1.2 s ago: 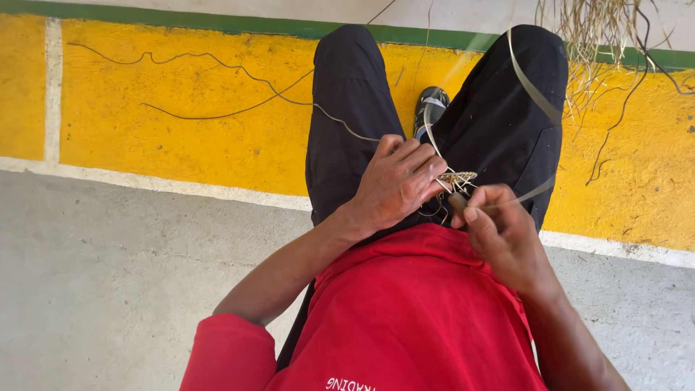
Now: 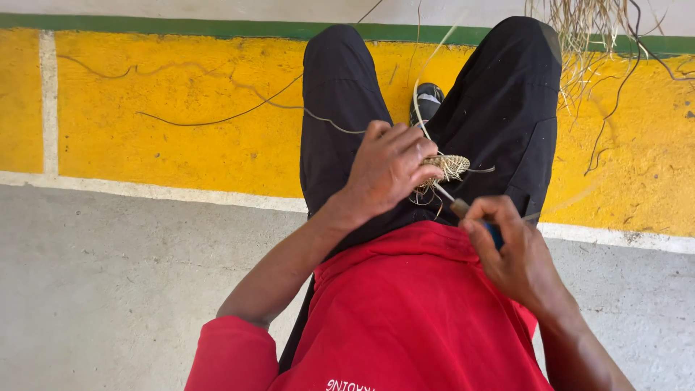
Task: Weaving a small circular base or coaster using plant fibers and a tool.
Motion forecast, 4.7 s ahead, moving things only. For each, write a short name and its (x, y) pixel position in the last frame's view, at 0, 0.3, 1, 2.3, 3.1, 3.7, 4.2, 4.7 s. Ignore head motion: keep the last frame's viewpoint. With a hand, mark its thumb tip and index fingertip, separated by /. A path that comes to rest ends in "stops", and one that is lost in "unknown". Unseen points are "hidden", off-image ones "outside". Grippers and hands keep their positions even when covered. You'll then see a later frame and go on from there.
small round woven base: (445, 167) (448, 178) (440, 177) (445, 199) (450, 189) stops
awl with blue handle: (474, 217) (466, 233) (459, 222) stops
long pale weaving fiber: (421, 78) (443, 122) (520, 94) (587, 137) (504, 256) (404, 277) (463, 75) (478, 101)
left hand: (444, 177)/(434, 157) (443, 187)/(442, 164) (445, 190)/(453, 163) (432, 198)/(430, 187) (439, 183)/(446, 178) (436, 180)/(458, 176) stops
right hand: (467, 226)/(473, 218) (470, 250)/(475, 239) (456, 188)/(458, 180) (461, 180)/(454, 179) (480, 149)/(479, 149) (454, 167)/(444, 157) (546, 15)/(529, 41) outside/(515, 18)

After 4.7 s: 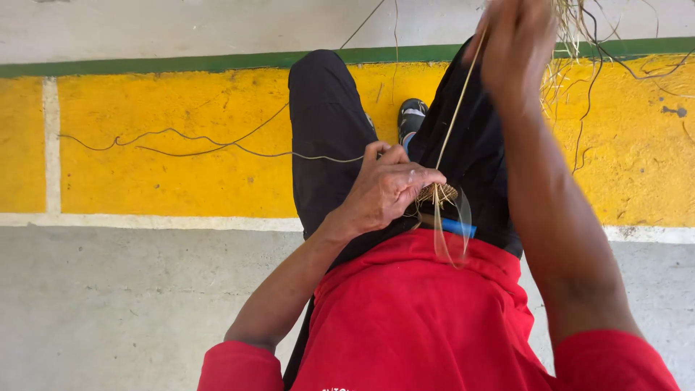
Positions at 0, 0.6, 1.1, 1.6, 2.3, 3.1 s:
small round woven base: (437, 194) (439, 190) (434, 190) (429, 181) (430, 176) (423, 179)
long pale weaving fiber: (457, 109) (465, 147) (451, 131) (434, 111) (468, 179) (440, 114)
left hand: (425, 188)/(443, 181) (421, 184)/(443, 176) (423, 178)/(437, 172) (425, 164)/(429, 163) (426, 149)/(426, 155) (409, 164)/(429, 158)
right hand: (500, 4)/(482, 31) (465, 70)/(464, 84) unknown

